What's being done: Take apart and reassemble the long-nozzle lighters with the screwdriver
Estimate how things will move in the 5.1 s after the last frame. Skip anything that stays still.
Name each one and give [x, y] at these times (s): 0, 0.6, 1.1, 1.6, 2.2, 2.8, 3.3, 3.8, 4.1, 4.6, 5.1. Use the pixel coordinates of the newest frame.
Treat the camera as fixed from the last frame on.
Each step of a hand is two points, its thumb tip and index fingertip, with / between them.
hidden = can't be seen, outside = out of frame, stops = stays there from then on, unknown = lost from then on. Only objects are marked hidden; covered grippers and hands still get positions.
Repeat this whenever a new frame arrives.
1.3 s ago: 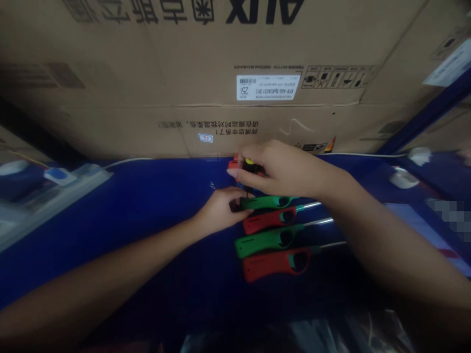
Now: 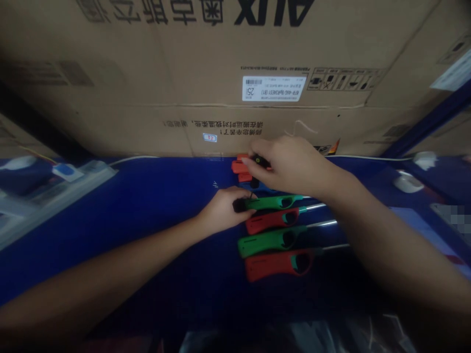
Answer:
black and yellow screwdriver: [256, 169] [253, 171] [253, 168] [253, 169] [256, 171] [256, 169] [259, 170] [274, 166] stops
green long-nozzle lighter: [276, 203] [274, 204] [275, 205] [275, 204] [277, 204] [278, 204] [279, 204] [283, 203] [288, 204] stops
left hand: [254, 210]/[257, 201] [254, 210]/[252, 202] [254, 210]/[251, 204] [255, 209]/[250, 204] [255, 210]/[249, 204] [255, 210]/[249, 205] [255, 210]/[250, 204] [252, 206]/[249, 205] [250, 204]/[249, 205] [253, 203]/[245, 203] [252, 201]/[245, 204]
right hand: [252, 164]/[253, 162] [251, 167]/[250, 162] [251, 170]/[251, 166] [247, 173]/[246, 164] [250, 173]/[250, 169] [252, 172]/[252, 167] [248, 172]/[250, 167] [268, 164]/[276, 172] [267, 166]/[276, 173] [268, 170]/[276, 176] [269, 170]/[275, 176]

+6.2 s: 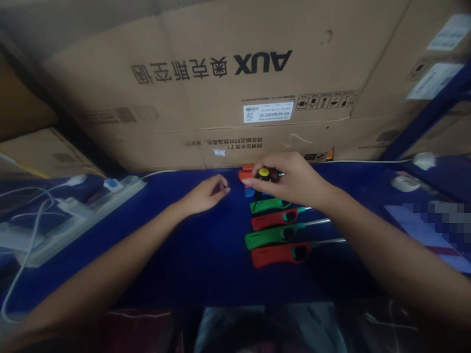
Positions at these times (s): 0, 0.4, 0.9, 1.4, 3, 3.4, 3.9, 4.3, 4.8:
black and yellow screwdriver: [261, 183] [271, 193] [262, 191] [260, 194] [270, 192] [264, 192] [266, 191] [269, 196] [271, 194]
red long-nozzle lighter: [280, 218] [277, 218] [274, 220] [269, 221] [278, 219] [276, 219] stops
left hand: [230, 191]/[227, 189] [261, 232]/[263, 218] [260, 229]/[265, 218] [260, 230]/[265, 220] [262, 232]/[265, 218] [262, 232]/[266, 219] [261, 231]/[265, 218] [261, 231]/[264, 220] [260, 231]/[261, 221]
right hand: [248, 183]/[258, 183] [260, 184]/[266, 191] [245, 194]/[253, 179] [258, 193]/[248, 183] [263, 193]/[263, 185] [265, 196]/[257, 181] [263, 194]/[260, 185] [265, 197]/[260, 189] [264, 195]/[261, 191]

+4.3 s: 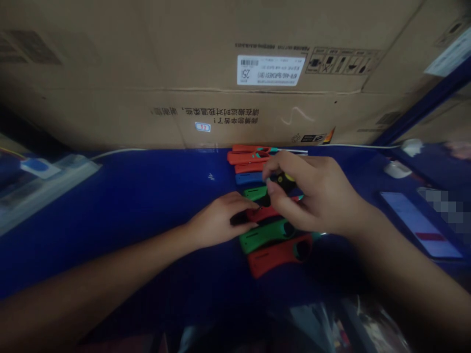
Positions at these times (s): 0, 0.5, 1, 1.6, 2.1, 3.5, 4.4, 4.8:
black and yellow screwdriver: [277, 186] [280, 184] [277, 185] [270, 187] [270, 188] [302, 169] [298, 171] [297, 171]
red long-nozzle lighter: [269, 211] [270, 211] [267, 213] [263, 213] [262, 214] [281, 209] stops
left hand: [257, 226]/[261, 212] [257, 226]/[257, 214] [257, 225]/[257, 214] [257, 225]/[255, 215] [257, 225]/[254, 215] [256, 215]/[255, 214] [252, 213]/[251, 211] [253, 212]/[251, 209]
right hand: [272, 189]/[264, 176] [271, 185]/[265, 179] [269, 189]/[263, 180] [267, 195]/[261, 175] [268, 198]/[260, 178] [293, 169]/[289, 167] [290, 169]/[284, 164] [290, 168]/[283, 164]

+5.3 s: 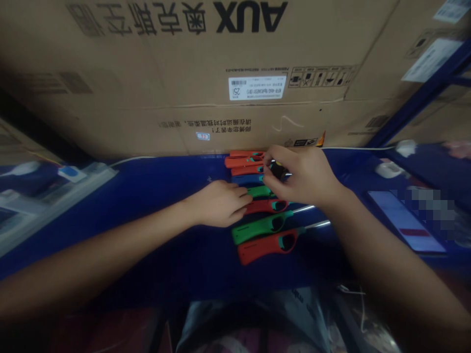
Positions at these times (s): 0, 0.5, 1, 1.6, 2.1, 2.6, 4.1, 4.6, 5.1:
black and yellow screwdriver: [277, 172] [277, 172] [276, 172] [277, 172] [278, 164] [252, 186] [265, 184] [256, 188] [248, 188]
green long-nozzle lighter: [262, 191] [262, 191] [262, 191] [262, 191] [264, 186] [237, 189] stops
red long-nozzle lighter: [269, 206] [269, 206] [269, 206] [268, 205] [270, 197] [236, 199] stops
green long-nozzle lighter: [266, 226] [266, 226] [266, 226] [271, 219] [270, 210] [261, 212] [265, 211] [262, 213] [257, 214]
red long-nozzle lighter: [274, 243] [274, 243] [274, 243] [277, 238] [279, 227] [270, 230] stops
left hand: [246, 209]/[242, 206] [226, 183]/[222, 186] [214, 188]/[209, 181] [259, 252]/[267, 228] [260, 233]/[267, 211] [239, 223]/[247, 209] [249, 236]/[243, 222] [240, 221]/[243, 207] [239, 223]/[246, 209]
right hand: [270, 169]/[267, 167] [269, 169]/[266, 166] [270, 170]/[267, 167] [268, 167]/[266, 163] [267, 150]/[278, 159] [234, 175]/[248, 184] [259, 165]/[262, 179] [242, 176]/[253, 186] [231, 178]/[239, 173]

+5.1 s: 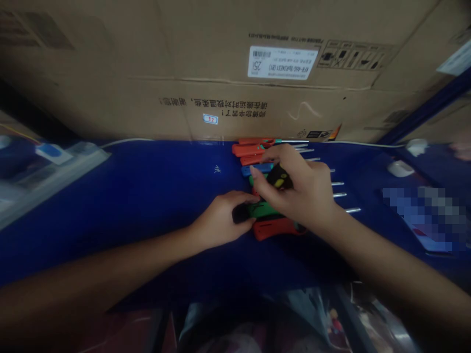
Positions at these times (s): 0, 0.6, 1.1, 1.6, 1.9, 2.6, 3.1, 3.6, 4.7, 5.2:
right hand: [255, 168]/[264, 163] [259, 179]/[256, 172] [263, 180]/[256, 169] [263, 179]/[261, 168] [268, 179]/[261, 170] [263, 184]/[258, 173] [265, 180]/[260, 164] [265, 182]/[259, 168] [269, 182]/[261, 167] [268, 190]/[261, 176]

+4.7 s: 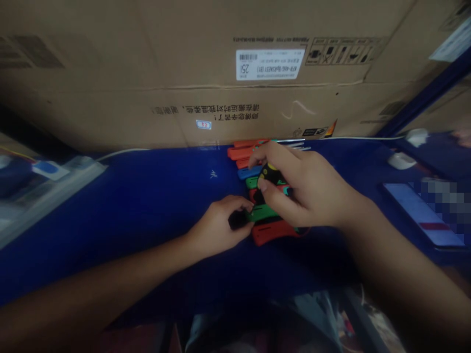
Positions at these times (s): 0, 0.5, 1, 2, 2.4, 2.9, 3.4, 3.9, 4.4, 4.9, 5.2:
black and yellow screwdriver: [265, 182] [263, 187] [262, 185] [285, 174] [291, 174] [291, 173] [290, 172] [290, 172] [295, 179] [272, 196] [273, 197]
green long-nozzle lighter: [268, 212] [262, 213] [265, 212] [282, 211] [288, 212] stops
red long-nozzle lighter: [286, 229] [286, 229] [286, 229] [286, 229] [286, 229] [286, 229] [286, 229] [286, 229] [288, 227] [270, 233] [266, 234]
left hand: [250, 223]/[255, 212] [250, 222]/[254, 213] [251, 222]/[253, 213] [252, 222]/[254, 213] [250, 215]/[255, 214] [253, 211]/[247, 210] [224, 174]/[216, 181] [215, 166]/[207, 176] [265, 240]/[257, 221] [264, 244]/[261, 226] [265, 246]/[261, 225]
right hand: [261, 186]/[253, 171] [261, 195]/[253, 181] [260, 194]/[252, 177] [284, 178]/[276, 170] [287, 178]/[280, 172] [288, 177]/[279, 169] [287, 175]/[280, 169] [288, 175]/[281, 170] [291, 185]/[286, 181] [269, 202]/[264, 197] [268, 204]/[263, 200]

